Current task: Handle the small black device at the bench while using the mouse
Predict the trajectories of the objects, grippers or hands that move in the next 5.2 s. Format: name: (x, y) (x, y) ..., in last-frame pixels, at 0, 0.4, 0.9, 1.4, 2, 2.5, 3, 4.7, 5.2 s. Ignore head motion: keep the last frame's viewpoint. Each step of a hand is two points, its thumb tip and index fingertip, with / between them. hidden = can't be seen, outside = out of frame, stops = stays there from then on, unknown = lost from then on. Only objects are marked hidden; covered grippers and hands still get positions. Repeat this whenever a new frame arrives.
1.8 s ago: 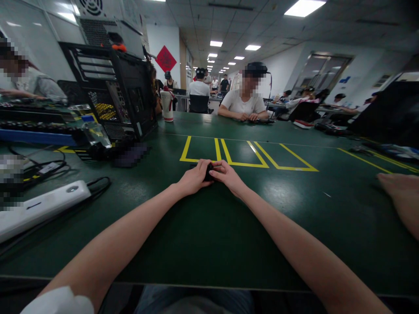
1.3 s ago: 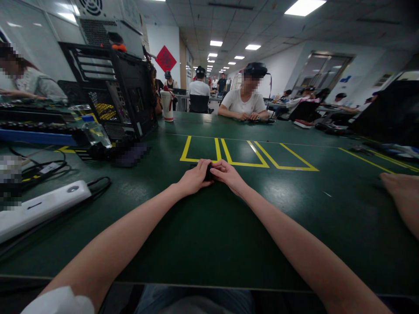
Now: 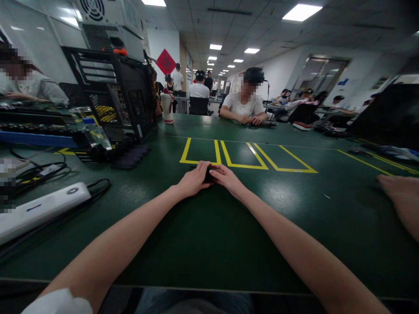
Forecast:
black computer mouse: (209, 174) (209, 174) (209, 175) (209, 174) (209, 173) (206, 169) (214, 161) hidden (70, 237)
small black plastic cover: hidden hidden hidden hidden hidden (223, 175) (236, 175) hidden hidden
left hand: (211, 183)/(213, 166) (212, 183)/(213, 166) (211, 184)/(212, 166) (210, 184)/(212, 166) (212, 184)/(213, 166) (213, 178)/(209, 165) (222, 170)/(215, 154) unknown
right hand: (212, 172)/(211, 168) (212, 172)/(212, 169) (212, 174)/(213, 170) (212, 182)/(213, 169) (212, 176)/(211, 168) (219, 178)/(219, 171) (232, 178)/(232, 169) (336, 240)/(337, 231) (316, 238)/(319, 233)

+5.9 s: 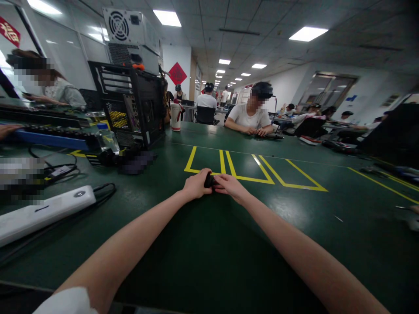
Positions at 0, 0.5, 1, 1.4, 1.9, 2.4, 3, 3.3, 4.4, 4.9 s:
left hand: (212, 189)/(212, 173) (216, 197)/(220, 177) stops
right hand: (214, 177)/(213, 179) (218, 186)/(216, 180) (217, 190)/(217, 183) (216, 191)/(217, 183) (217, 191)/(216, 181) (216, 192)/(215, 182) (215, 193)/(215, 183) (215, 188)/(216, 180) stops

